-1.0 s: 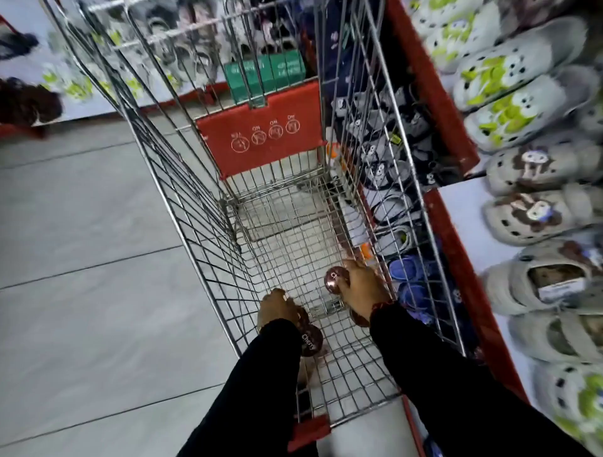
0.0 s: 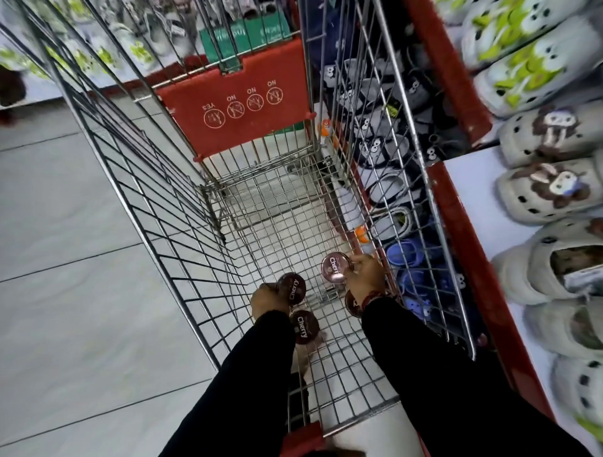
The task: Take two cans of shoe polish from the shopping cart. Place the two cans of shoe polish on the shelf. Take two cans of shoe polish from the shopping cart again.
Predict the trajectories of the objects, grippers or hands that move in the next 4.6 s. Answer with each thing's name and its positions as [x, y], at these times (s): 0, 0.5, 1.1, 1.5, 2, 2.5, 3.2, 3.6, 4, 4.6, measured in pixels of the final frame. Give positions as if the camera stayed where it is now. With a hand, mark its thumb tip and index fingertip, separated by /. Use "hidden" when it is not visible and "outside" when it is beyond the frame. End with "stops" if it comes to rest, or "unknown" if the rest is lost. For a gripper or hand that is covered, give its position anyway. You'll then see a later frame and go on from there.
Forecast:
round maroon Cherry shoe polish tin: [291, 287] [303, 271] hidden hidden hidden hidden hidden hidden hidden hidden
round maroon Cherry shoe polish tin: [336, 267] [358, 258] hidden hidden hidden hidden hidden hidden hidden hidden
left hand: [283, 284]/[278, 291] [291, 278]/[285, 279] unknown
right hand: [341, 264]/[349, 262] [373, 278]/[383, 267] unknown

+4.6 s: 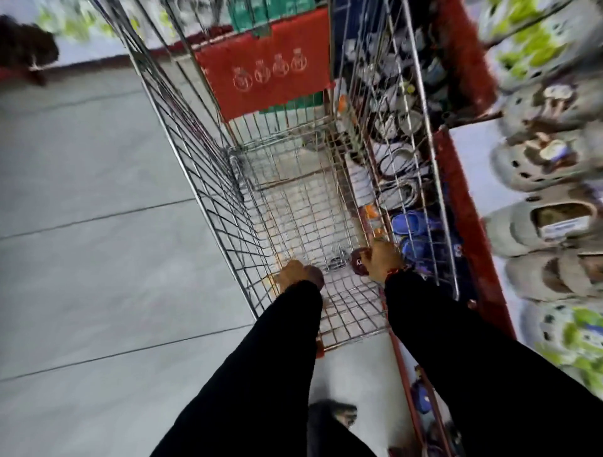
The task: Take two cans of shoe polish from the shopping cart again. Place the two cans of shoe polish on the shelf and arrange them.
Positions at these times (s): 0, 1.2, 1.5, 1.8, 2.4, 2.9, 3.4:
round maroon Cherry shoe polish tin: [313, 277] [344, 236] [475, 227] hidden hidden hidden hidden
round maroon Cherry shoe polish tin: [361, 261] [409, 238] outside hidden hidden hidden hidden
left hand: [307, 267]/[297, 273] [329, 242]/[321, 240] [456, 243]/[428, 220] unknown
right hand: [365, 255]/[371, 248] [418, 249]/[428, 243] outside unknown

